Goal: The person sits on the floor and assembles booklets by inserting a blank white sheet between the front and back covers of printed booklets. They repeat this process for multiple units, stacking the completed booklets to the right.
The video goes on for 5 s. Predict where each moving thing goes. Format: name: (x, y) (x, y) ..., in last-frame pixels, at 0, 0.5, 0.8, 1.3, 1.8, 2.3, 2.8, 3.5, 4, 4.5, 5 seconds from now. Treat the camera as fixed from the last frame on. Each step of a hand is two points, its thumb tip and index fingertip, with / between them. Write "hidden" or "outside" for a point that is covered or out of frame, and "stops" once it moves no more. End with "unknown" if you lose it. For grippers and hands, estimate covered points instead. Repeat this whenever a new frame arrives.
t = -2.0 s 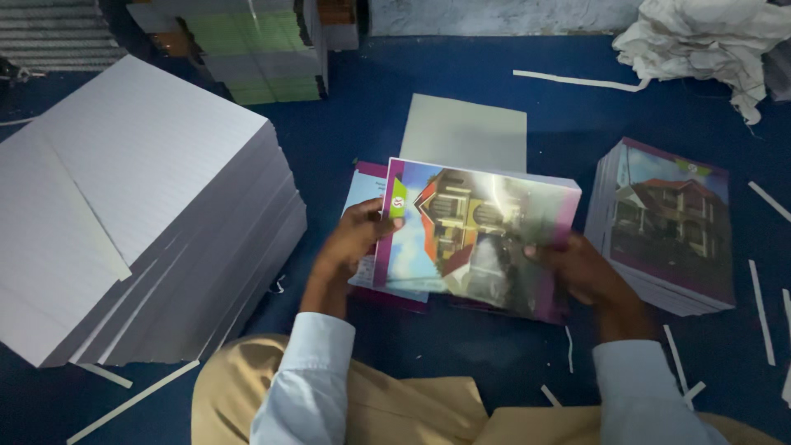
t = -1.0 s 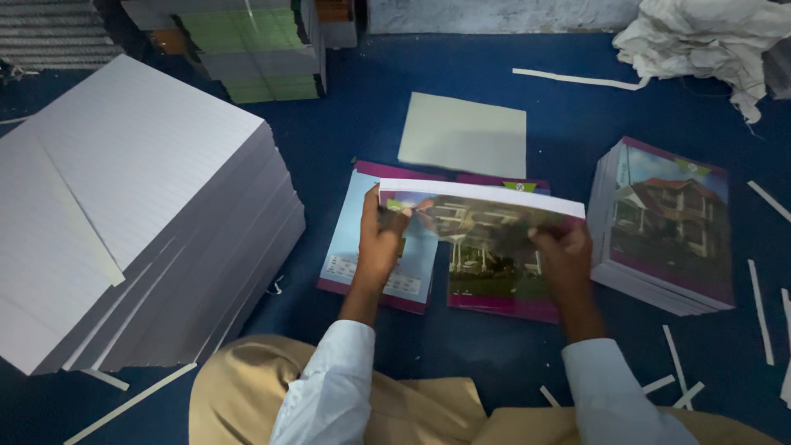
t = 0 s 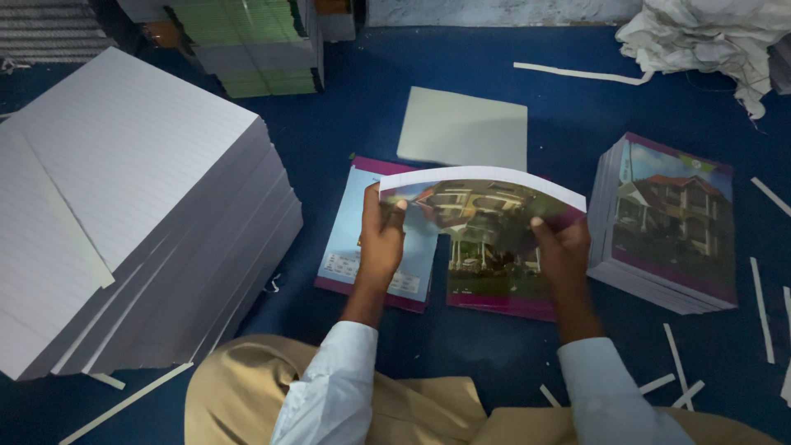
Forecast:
booklet with house picture cover: (482, 210) (479, 212) (481, 211) (480, 210) (479, 208) (478, 210) (476, 208) (472, 208) (473, 208) (470, 210) (495, 195)
left hand: (403, 205)/(394, 189) (403, 205)/(384, 174) (405, 205)/(382, 175) (406, 201)/(387, 178) (403, 199)/(388, 178) (404, 197)/(392, 173) (404, 200)/(394, 179) (400, 202)/(387, 180) (405, 201)/(394, 182) stops
right hand: (534, 220)/(545, 205) (538, 219)/(554, 199) (537, 219)/(545, 206) (536, 220)/(550, 204) (531, 217)/(546, 199) (540, 216)/(559, 196) (502, 209)/(501, 173) (472, 210)/(486, 151) (468, 199)/(483, 177) (468, 200)/(473, 185) (517, 180)/(518, 163)

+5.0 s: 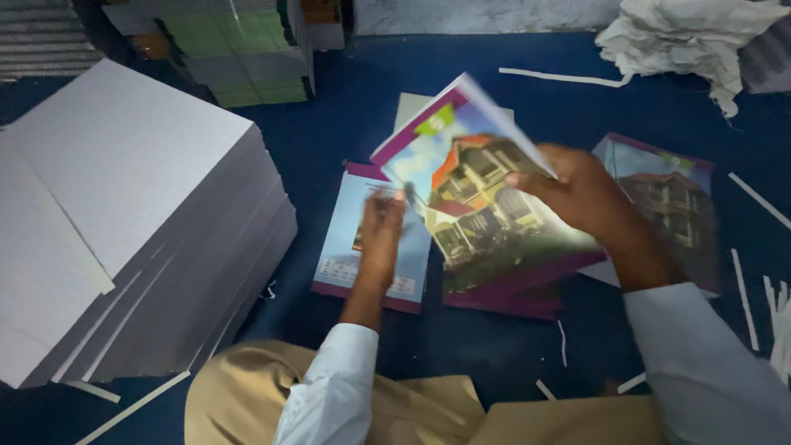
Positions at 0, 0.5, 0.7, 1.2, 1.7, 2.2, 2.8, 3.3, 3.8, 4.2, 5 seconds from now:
booklet with house picture cover: (486, 195) (558, 197) (602, 197) (695, 177) (684, 200) (669, 203) (667, 210) stops
left hand: (400, 195)/(389, 183) (488, 236)/(489, 220) (525, 224)/(523, 209) (614, 190)/(594, 169) (611, 205)/(608, 206) (603, 208)/(598, 205) (597, 208)/(593, 206) (603, 208)/(593, 209) (600, 208)/(587, 212) (600, 211)/(586, 216) (625, 202)/(611, 206)
right hand: (506, 180)/(506, 164) (595, 194)/(591, 188) (636, 196)/(641, 193) (737, 180)/(732, 195) (720, 205)/(715, 221) (703, 203)/(699, 220) (693, 206)/(691, 236) (693, 209)/(693, 234) (691, 211)/(693, 233) (693, 211)/(697, 235) (744, 184)/(713, 214)

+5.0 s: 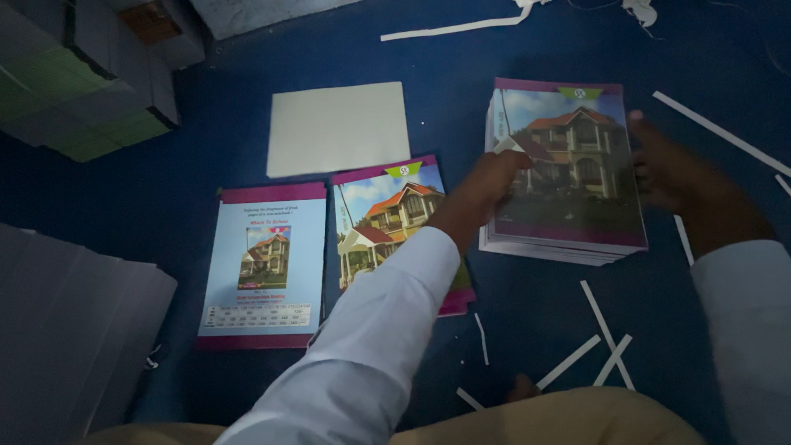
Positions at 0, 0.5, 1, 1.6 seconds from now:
left hand: (527, 161)/(522, 166) (532, 157)/(530, 167) (526, 142)/(526, 157) (452, 151)/(439, 171)
right hand: (637, 114)/(623, 152) (632, 124)/(619, 154) (642, 123)/(615, 144) (593, 103)/(615, 117)

